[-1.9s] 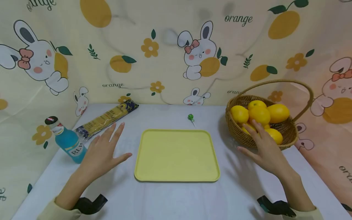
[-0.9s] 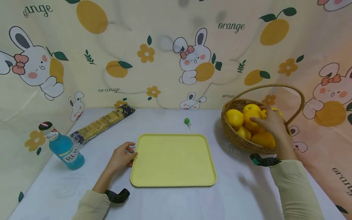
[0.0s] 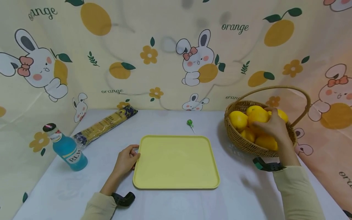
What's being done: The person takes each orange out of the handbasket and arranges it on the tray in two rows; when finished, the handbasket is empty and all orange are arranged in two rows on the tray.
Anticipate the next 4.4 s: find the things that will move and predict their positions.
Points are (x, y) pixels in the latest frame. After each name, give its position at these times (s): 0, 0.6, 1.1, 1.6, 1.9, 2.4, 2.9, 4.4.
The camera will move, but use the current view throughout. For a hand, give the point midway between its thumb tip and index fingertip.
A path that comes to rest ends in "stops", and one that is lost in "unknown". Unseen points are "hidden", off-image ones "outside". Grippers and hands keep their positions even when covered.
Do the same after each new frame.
orange: (259, 119) (244, 122) (190, 134) (167, 140) (158, 139) (148, 137) stops
orange: (281, 116) (281, 116) (281, 116) (281, 116) (281, 116) (281, 116) (281, 116) (271, 118)
right hand: (262, 114) (246, 121) (192, 134) (170, 140) (160, 139) (150, 136) (149, 136) (266, 112)

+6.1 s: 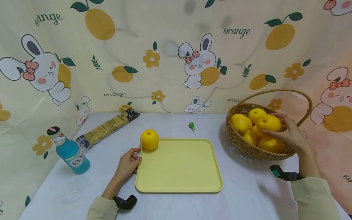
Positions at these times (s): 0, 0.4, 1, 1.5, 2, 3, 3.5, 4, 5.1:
orange: (268, 124) (253, 123) (195, 135) (178, 140) (175, 142) (168, 140) (169, 140) stops
right hand: (272, 121) (255, 122) (196, 134) (180, 138) (177, 142) (171, 140) (171, 140) (174, 141) (176, 143)

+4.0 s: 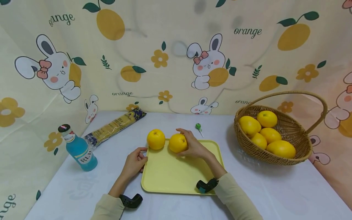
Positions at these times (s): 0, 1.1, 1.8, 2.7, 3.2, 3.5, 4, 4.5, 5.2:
right hand: (180, 142) (182, 143) (180, 143) (175, 140) (176, 139) (176, 140) (178, 140) (179, 139) (235, 122)

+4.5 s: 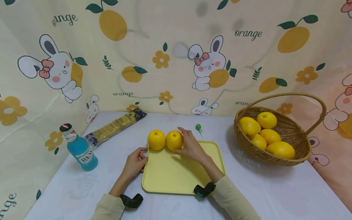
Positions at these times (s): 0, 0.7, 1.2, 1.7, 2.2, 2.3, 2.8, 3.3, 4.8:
orange: (266, 120) (266, 120) (267, 120) (267, 120) (265, 120) (266, 120) (266, 120) (268, 118) (202, 140)
right hand: (180, 139) (235, 123) (270, 111) (267, 113) (268, 117) (269, 118) (268, 117) (270, 114) (204, 137)

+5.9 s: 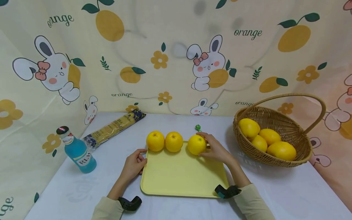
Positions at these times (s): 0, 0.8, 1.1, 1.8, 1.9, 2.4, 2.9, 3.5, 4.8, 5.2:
orange: (249, 128) (249, 128) (249, 128) (249, 128) (249, 128) (249, 128) (249, 128) (249, 128) (262, 117) (257, 123)
right hand: (201, 144) (196, 142) (196, 141) (199, 140) (202, 138) (244, 122) (261, 120) (255, 127) (265, 114) (263, 119)

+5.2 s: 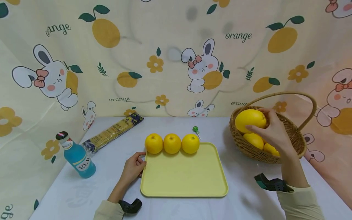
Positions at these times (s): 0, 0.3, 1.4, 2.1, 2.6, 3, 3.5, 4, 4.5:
orange: (250, 121) (232, 129) (210, 145) stops
right hand: (256, 117) (235, 126) (212, 143) (214, 144) (213, 143) (213, 143) (217, 140) (248, 127) (254, 116)

